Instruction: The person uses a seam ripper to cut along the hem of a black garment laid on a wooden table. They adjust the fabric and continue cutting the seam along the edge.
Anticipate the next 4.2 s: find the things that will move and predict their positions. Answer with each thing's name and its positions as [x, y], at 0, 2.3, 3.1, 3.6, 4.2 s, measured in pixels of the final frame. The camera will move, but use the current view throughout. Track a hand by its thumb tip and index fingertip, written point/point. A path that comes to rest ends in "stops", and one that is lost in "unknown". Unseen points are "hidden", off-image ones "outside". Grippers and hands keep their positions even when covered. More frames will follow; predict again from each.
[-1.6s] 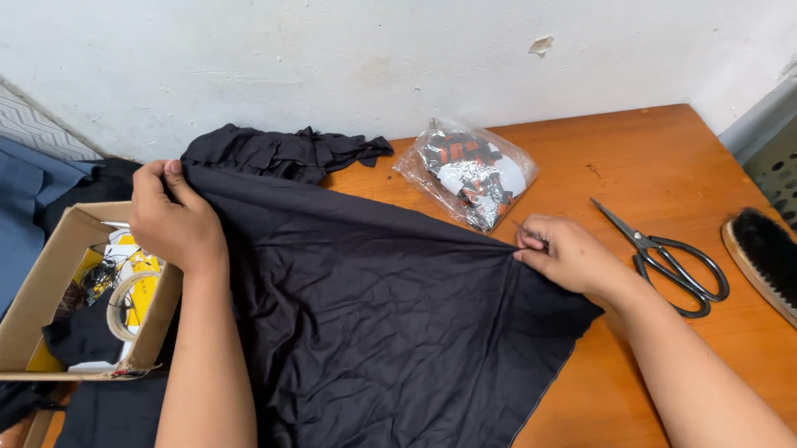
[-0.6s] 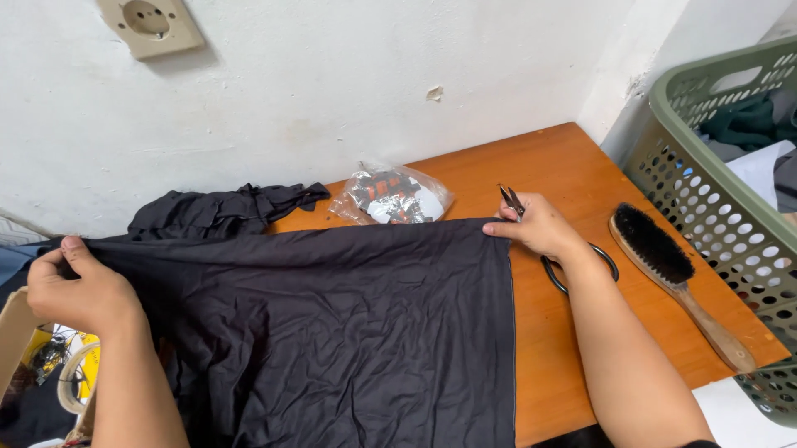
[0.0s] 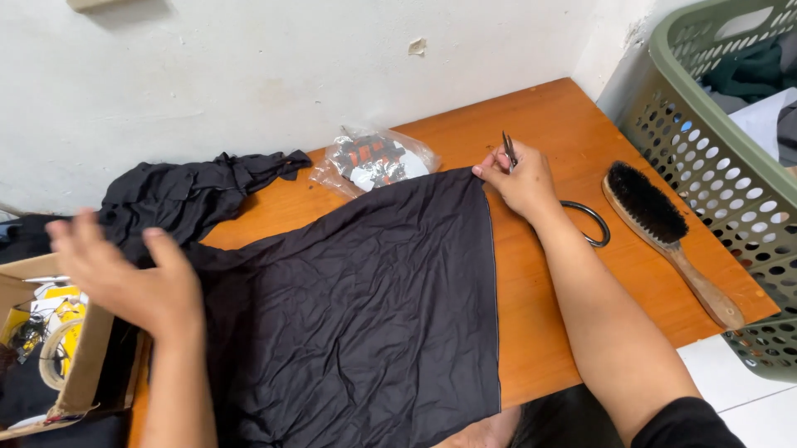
large black fabric piece: [349, 317] [380, 359] [317, 382] [294, 412] [325, 411]
small black thread snips: [509, 152] [662, 400] outside [602, 408] [534, 372]
left hand: [150, 236]/[87, 214] [254, 386]/[225, 349] [425, 349]/[412, 278] outside/[481, 405] [262, 381]/[225, 348]
right hand: [477, 170]/[512, 171] [604, 408]/[643, 423] outside [553, 395]/[603, 414] [507, 358]/[518, 359]

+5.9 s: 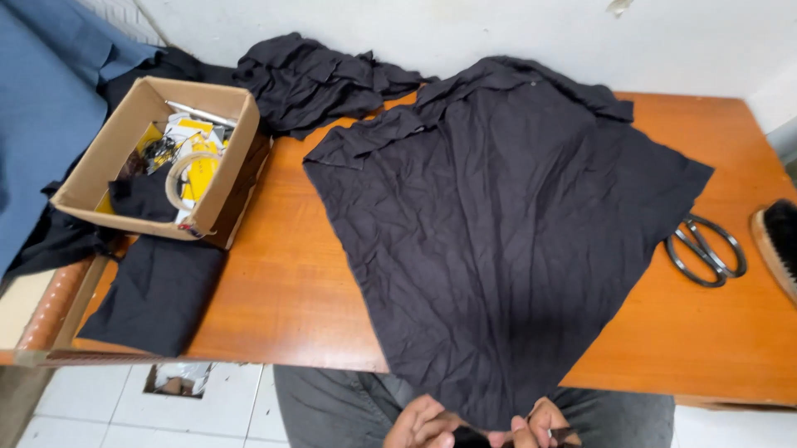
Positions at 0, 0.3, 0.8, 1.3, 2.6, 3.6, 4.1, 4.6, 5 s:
large black fabric piece: [492, 218] [487, 220] [488, 208] [488, 206] [488, 219] [497, 219] [507, 208] stops
small black thread snips: [559, 437] [545, 350] [526, 231] [568, 426] [539, 432] [567, 425] [534, 402] [549, 422] [518, 422]
left hand: [447, 429]/[428, 390] [451, 426]/[443, 385] [462, 414]/[471, 408] [482, 426]/[480, 432] [469, 402]/[464, 412] [451, 340]/[450, 341] [486, 275]/[500, 237] [475, 248]/[473, 224] [474, 419]/[482, 425]
right hand: [518, 418]/[524, 441] [559, 414]/outside [512, 228]/[533, 238] [582, 414]/[562, 430] [491, 416]/[526, 446] [510, 408]/[547, 440] [495, 382]/[523, 414] [518, 393]/[516, 389] [524, 397]/[498, 378]

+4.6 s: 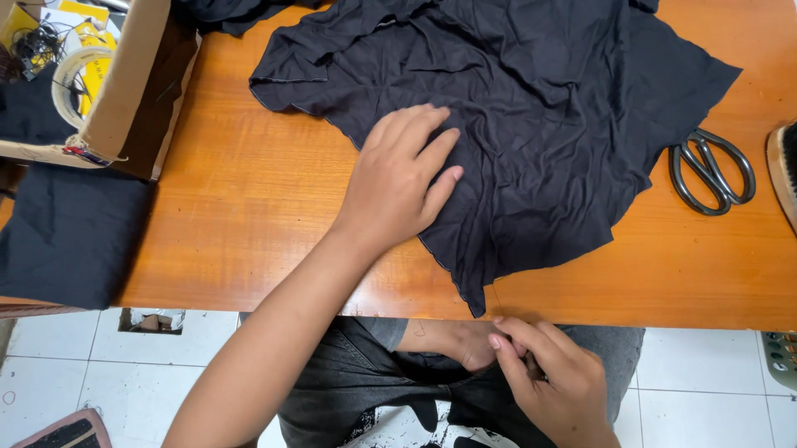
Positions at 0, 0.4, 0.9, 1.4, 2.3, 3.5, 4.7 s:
large black fabric piece: [498, 112] [494, 118] [473, 151] [481, 164] [485, 198] [478, 203] [488, 215]
small black thread snips: [533, 365] [499, 364] [501, 399] [486, 396] [464, 409] [469, 396] [460, 395]
left hand: [458, 170]/[455, 140] [451, 361]/[460, 366] [443, 366]/[444, 364] [448, 367]/[452, 374] [434, 377]/[441, 384] [445, 364]/[451, 379] [426, 360]/[433, 340]
right hand: [501, 335]/[498, 330] [506, 338]/[478, 319] [466, 395]/[472, 392] [484, 383]/[483, 420] [461, 393]/[462, 439] [466, 378]/[466, 418] [460, 385]/[466, 420]

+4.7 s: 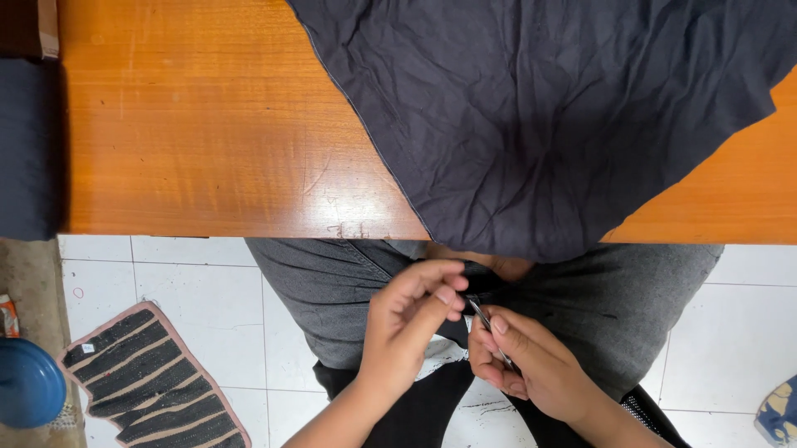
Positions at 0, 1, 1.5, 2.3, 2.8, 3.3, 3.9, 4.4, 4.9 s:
large black fabric piece: [548, 81] outside [574, 39] [365, 94] [359, 43] [345, 71] [295, 18] outside [257, 65]
small black thread snips: [489, 329] [772, 354] outside hidden hidden [628, 276] [613, 296] [586, 330] [613, 385]
left hand: [448, 291]/[457, 265] [391, 161]/[419, 114] [169, 310]/[166, 292] [514, 218]/[510, 200] [639, 302]/[719, 241] outside outside [296, 250]/[366, 197] [230, 301]/[259, 222]
right hand: [490, 318]/[496, 356] [703, 374]/[771, 374] outside outside [611, 273]/[678, 279] [577, 289]/[608, 297] [598, 272]/[628, 349] [565, 253]/[594, 299] [583, 286]/[609, 348]

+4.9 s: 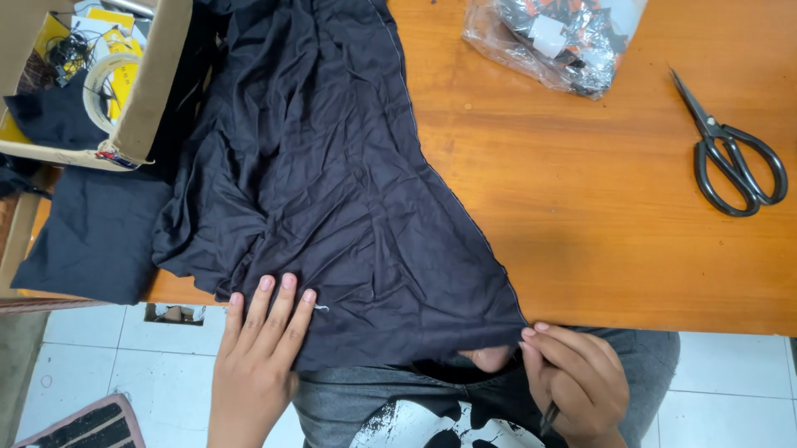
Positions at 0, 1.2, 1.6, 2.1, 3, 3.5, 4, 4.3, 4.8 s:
large black fabric piece: [324, 199] [320, 201] [321, 207] [328, 215] [354, 215] [340, 213] [351, 214] [349, 216] [344, 217]
small black thread snips: [549, 414] [568, 372] [568, 371] [525, 419] [539, 418] stops
left hand: [271, 358]/[310, 295] [507, 368]/[503, 356] [509, 375]/[498, 372] [507, 373]/[491, 362] [538, 372]/[530, 407] [521, 377]/[504, 393] [530, 374]/[517, 409] [527, 375]/[514, 401] [520, 375]/[502, 392]
right hand: [524, 344]/[546, 389] [517, 369]/[555, 390] [555, 366]/[551, 386] [542, 400]/[513, 430] [552, 392]/[529, 441] [546, 392]/[527, 438] [550, 392]/[529, 439] [546, 391]/[526, 438] [543, 390]/[527, 439]

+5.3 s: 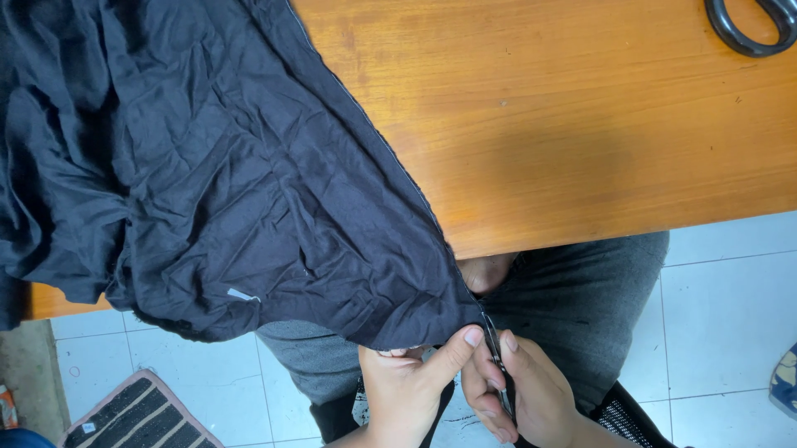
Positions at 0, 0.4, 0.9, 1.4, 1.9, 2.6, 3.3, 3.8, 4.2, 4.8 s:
large black fabric piece: [193, 172] [195, 170] [193, 170] [172, 126] [137, 83] [180, 90] [204, 91] [214, 97] stops
small black thread snips: [498, 361] [501, 360] [549, 329] [562, 307] [552, 213] [563, 302] [549, 287] [545, 285] stops
left hand: [473, 325]/[454, 357] [473, 327]/[451, 347] [483, 351]/[460, 337] [364, 278]/[345, 250] [353, 34]/outside [462, 254]/[497, 229] [478, 259]/[508, 245] stops
right hand: [507, 330]/[495, 389] [508, 330]/[498, 389] [497, 331]/[530, 345] [499, 301]/[543, 326] [493, 220]/[513, 215] [559, 276]/[528, 313] [553, 264]/[531, 305] stops

